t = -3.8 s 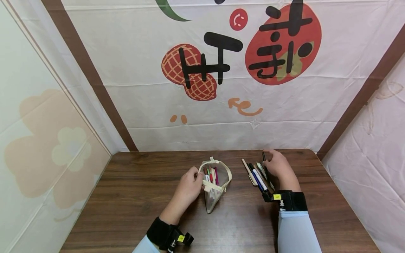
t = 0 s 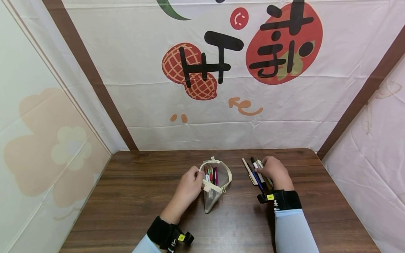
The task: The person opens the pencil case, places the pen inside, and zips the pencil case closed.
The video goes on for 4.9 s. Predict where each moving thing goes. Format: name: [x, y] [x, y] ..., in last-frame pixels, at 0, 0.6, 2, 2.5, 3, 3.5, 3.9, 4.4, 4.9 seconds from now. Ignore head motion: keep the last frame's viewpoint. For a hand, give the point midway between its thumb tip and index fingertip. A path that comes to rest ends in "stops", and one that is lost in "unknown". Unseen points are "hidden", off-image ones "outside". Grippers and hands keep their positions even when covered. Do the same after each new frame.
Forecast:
pale green pen: [263, 171] [264, 169] [261, 161] [247, 159] [224, 171] [216, 177] [212, 178] stops
right hand: [251, 168] [253, 165] [253, 150] [242, 147] [219, 158] [210, 167] [211, 167] [230, 160] [250, 160]

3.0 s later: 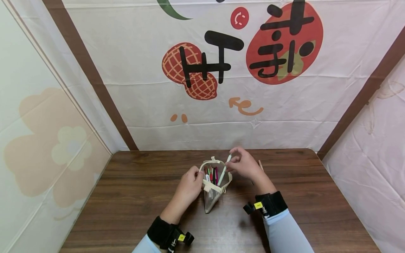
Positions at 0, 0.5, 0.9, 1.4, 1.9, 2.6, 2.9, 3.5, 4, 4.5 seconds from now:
pale green pen: [224, 171] [216, 177] [213, 178] [213, 178] [213, 178] hidden hidden hidden hidden hidden
light brown pen: [261, 167] [261, 167] [261, 167] [261, 167] [261, 167] [261, 167] [266, 175] [266, 176] [262, 167] [247, 163]
right hand: [220, 158] [210, 166] [211, 167] [230, 160] [251, 160] [255, 164] [254, 165] [255, 164] [254, 154] [241, 150]

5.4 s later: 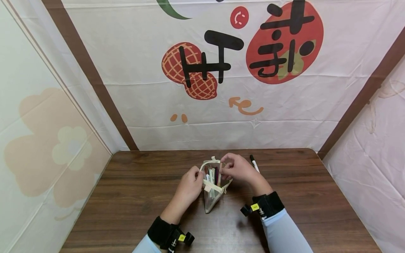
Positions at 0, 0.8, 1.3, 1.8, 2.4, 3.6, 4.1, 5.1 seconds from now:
white marker with black cap: [255, 165] [255, 165] [255, 165] [258, 169] [261, 169] [223, 171] [215, 179] [217, 181]
right hand: [213, 166] [229, 160] [246, 162] [248, 166] [250, 165] [216, 161] [207, 168] [243, 165]

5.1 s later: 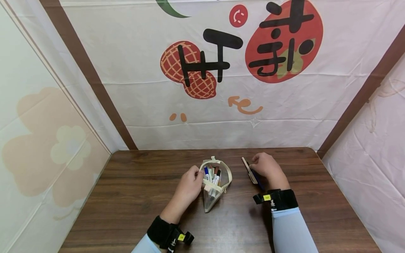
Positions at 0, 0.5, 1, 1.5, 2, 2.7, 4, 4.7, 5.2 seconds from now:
blue pen with black grip: [257, 178] [257, 178] [258, 179] [257, 178] [252, 167] [238, 158] [216, 179] stops
right hand: [243, 164] [243, 173] [243, 172] [244, 169] [241, 154] [233, 145] [209, 165] [237, 159] [240, 163]

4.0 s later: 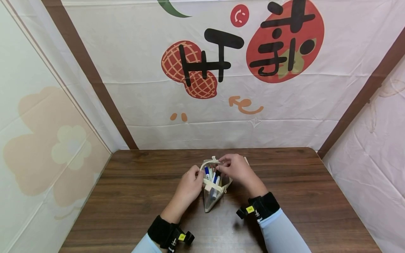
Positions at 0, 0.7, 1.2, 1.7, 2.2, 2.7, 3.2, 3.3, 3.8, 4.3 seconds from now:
cream pen with clip: [246, 161] [246, 161] [246, 161] [250, 170] [249, 168] [241, 162] [221, 167] [218, 169] [217, 179] [222, 179]
right hand: [209, 165] [238, 159] [241, 162] [239, 164] [239, 157] [233, 151] [214, 157] [211, 161] [208, 167] [222, 168]

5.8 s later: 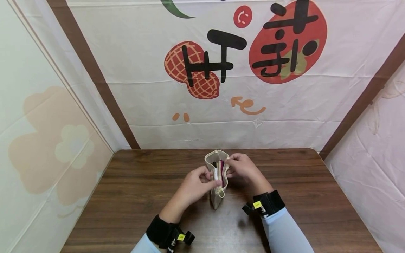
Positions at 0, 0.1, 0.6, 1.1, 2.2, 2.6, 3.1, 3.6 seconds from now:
mesh zipper pencil case: [217, 179] [218, 179] [218, 177] [217, 174] stops
left hand: [207, 181] [210, 189] [207, 188] [204, 180] [205, 180] [205, 181] [202, 190] [203, 193]
right hand: [218, 163] [218, 163] [219, 162] [216, 163] [208, 174] [210, 168] [215, 160] [215, 151]

